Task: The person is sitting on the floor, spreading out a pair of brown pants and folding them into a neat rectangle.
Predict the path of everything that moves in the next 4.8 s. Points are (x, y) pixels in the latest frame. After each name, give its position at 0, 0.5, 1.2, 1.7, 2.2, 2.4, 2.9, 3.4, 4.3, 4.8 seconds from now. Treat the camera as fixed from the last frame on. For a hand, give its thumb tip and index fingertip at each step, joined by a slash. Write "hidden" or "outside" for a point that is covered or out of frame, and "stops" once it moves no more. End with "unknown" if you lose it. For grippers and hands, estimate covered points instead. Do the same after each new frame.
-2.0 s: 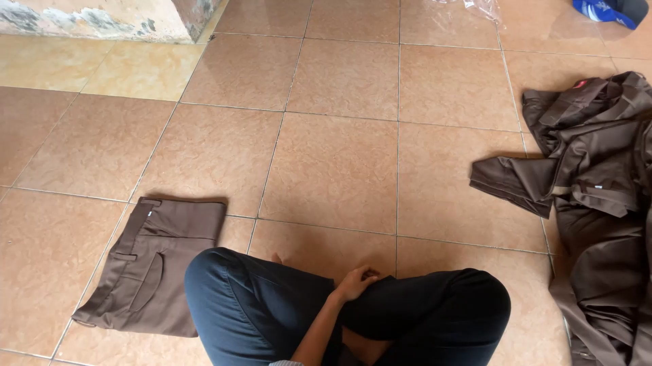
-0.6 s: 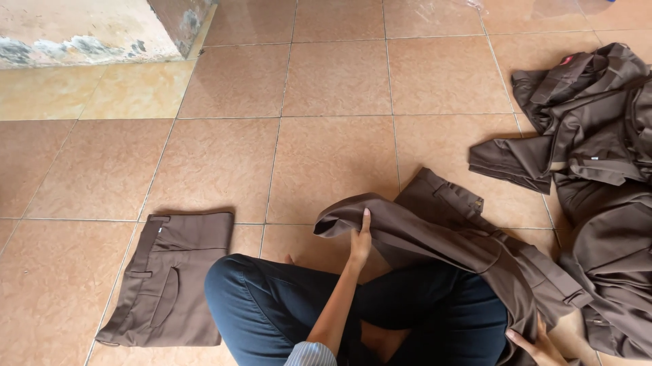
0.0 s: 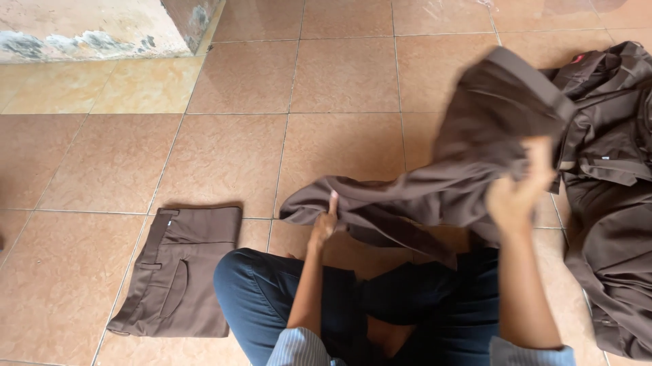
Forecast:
brown pants: (458, 178) (369, 216) (374, 220) (425, 133) (439, 109) (404, 176) (415, 197) (410, 198) (407, 201) (392, 228)
left hand: (335, 198)/(337, 222) (323, 194)/(295, 192) (354, 240)/(353, 215) (314, 83)/(307, 88) (290, 73)/(281, 58) (316, 165)/(318, 148) (361, 225)/(336, 208) (322, 202)/(326, 182) (369, 239)/(368, 232) (337, 286)/(350, 266)
right hand: (506, 178)/(506, 150) (379, 289)/(359, 267) (373, 222)/(378, 214) (538, 22)/outside unknown

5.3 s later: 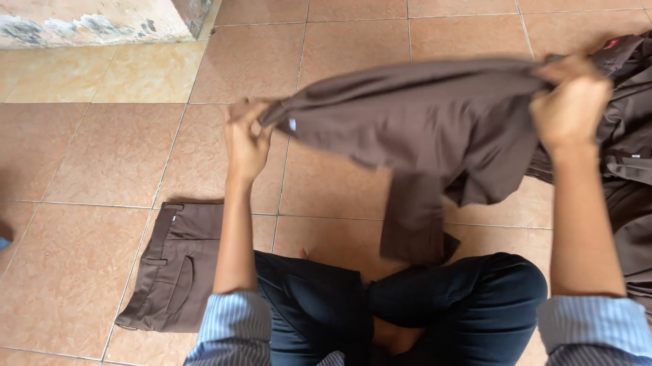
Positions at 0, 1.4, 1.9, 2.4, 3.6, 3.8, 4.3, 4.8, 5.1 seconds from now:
brown pants: (428, 132) (416, 191) (379, 193) (366, 198) (386, 190) (401, 170) (387, 193) (385, 191) (379, 190)
left hand: (282, 123)/(278, 104) (330, 215)/(315, 232) (261, 177)/(261, 194) (230, 179)/(233, 200) (245, 179)/(249, 178) (246, 165)/(257, 162) (248, 196)/(256, 208) (252, 199)/(250, 214) (277, 210)/(280, 223)
right hand: (549, 98)/(534, 78) (393, 252)/(388, 243) (469, 213)/(482, 208) (446, 210)/(446, 206) (492, 137)/(499, 130) (549, 101)/(552, 83) (512, 227)/(508, 222) (418, 214)/(420, 217) (437, 230)/(430, 232)

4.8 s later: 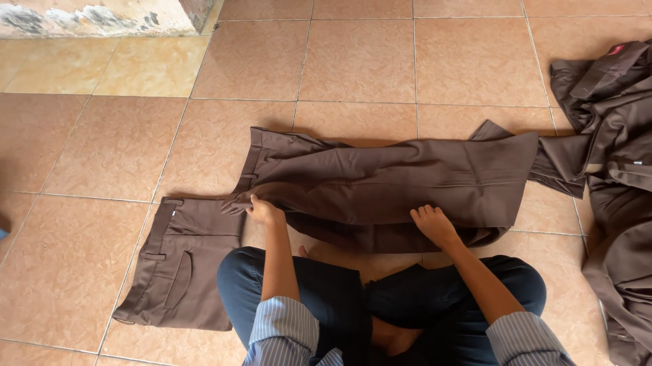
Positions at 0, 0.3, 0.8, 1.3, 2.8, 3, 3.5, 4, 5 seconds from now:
brown pants: (387, 188) (381, 187) (390, 184) (340, 162) (380, 176) (380, 183) (380, 165) (349, 144) (311, 151)
left hand: (253, 193)/(250, 208) (278, 204)/(280, 218) (272, 160)/(266, 184) (218, 108)/(193, 131) (251, 197)/(256, 199) (280, 212)/(290, 223) (360, 173)/(348, 181) (292, 94)/(287, 101) (225, 78)/(223, 89)
right hand: (420, 213)/(422, 215) (439, 229)/(432, 231) (426, 250)/(438, 230) (472, 191)/(481, 185) (511, 222)/(510, 214) (512, 228)/(504, 223) (500, 222)/(503, 225) (421, 215)/(424, 209) (436, 218)/(443, 214)

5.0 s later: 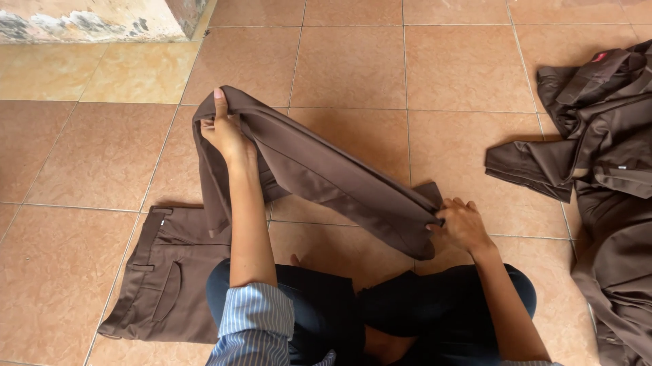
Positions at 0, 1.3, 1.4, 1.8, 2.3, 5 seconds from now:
brown pants: (306, 163) (358, 185) (359, 186) (361, 186) (361, 188) (386, 193)
left hand: (219, 92)/(217, 103) (295, 202)/(289, 214) (305, 209)/(295, 213) (306, 215)/(296, 218) (309, 218)/(298, 221) (250, 229)/(250, 236)
right hand: (431, 228)/(437, 224) (462, 226)/(469, 224) (465, 223)/(476, 221) (511, 227)/(519, 234) (495, 226)/(508, 232) (615, 197)/(610, 191)

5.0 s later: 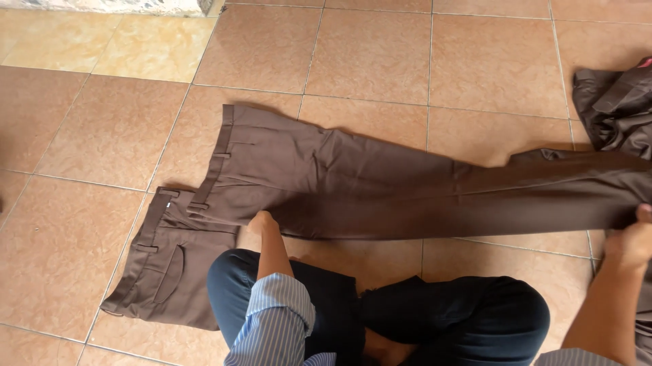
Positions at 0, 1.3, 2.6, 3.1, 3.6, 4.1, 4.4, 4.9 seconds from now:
brown pants: (397, 188) (415, 189) (431, 198) (430, 193) (427, 191) stops
left hand: (257, 213)/(256, 221) (386, 228)/(369, 212) (305, 205)/(310, 202) (308, 195)/(308, 202) (301, 201)/(301, 206) (293, 196)/(278, 191) (313, 191)/(296, 185) (274, 170)/(248, 144)
right hand: (645, 210)/(640, 204) (418, 239)/(413, 219) (325, 203)/(327, 188) (312, 207)/(312, 196) (336, 170)/(343, 164) (328, 204)/(326, 211) (325, 205)/(319, 210) (356, 182)/(351, 177)

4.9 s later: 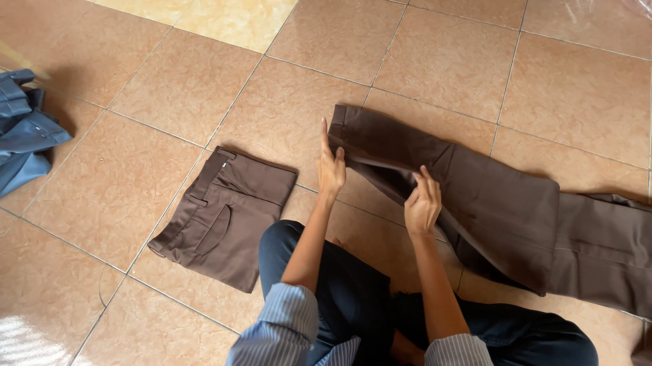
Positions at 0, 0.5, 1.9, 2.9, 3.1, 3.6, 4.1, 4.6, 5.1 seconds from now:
brown pants: (489, 208) (488, 211) (443, 196) (404, 185) (408, 181) (430, 190) (412, 169) (415, 189) (417, 185)
left hand: (340, 152)/(321, 121) (333, 167)/(326, 133) (371, 176)/(378, 175) (371, 194)/(387, 171) (386, 205)/(395, 184) (385, 202)/(394, 212) (337, 137)/(333, 133) (351, 202)/(323, 208) (439, 253)/(442, 231)
right hand: (415, 182)/(411, 176) (395, 201)/(400, 201) (423, 225)/(424, 227) (460, 242)/(459, 243) (530, 237)/(531, 228) (579, 268)/(580, 260) (554, 256)/(546, 246) (544, 259)/(550, 262) (535, 258)/(547, 257)

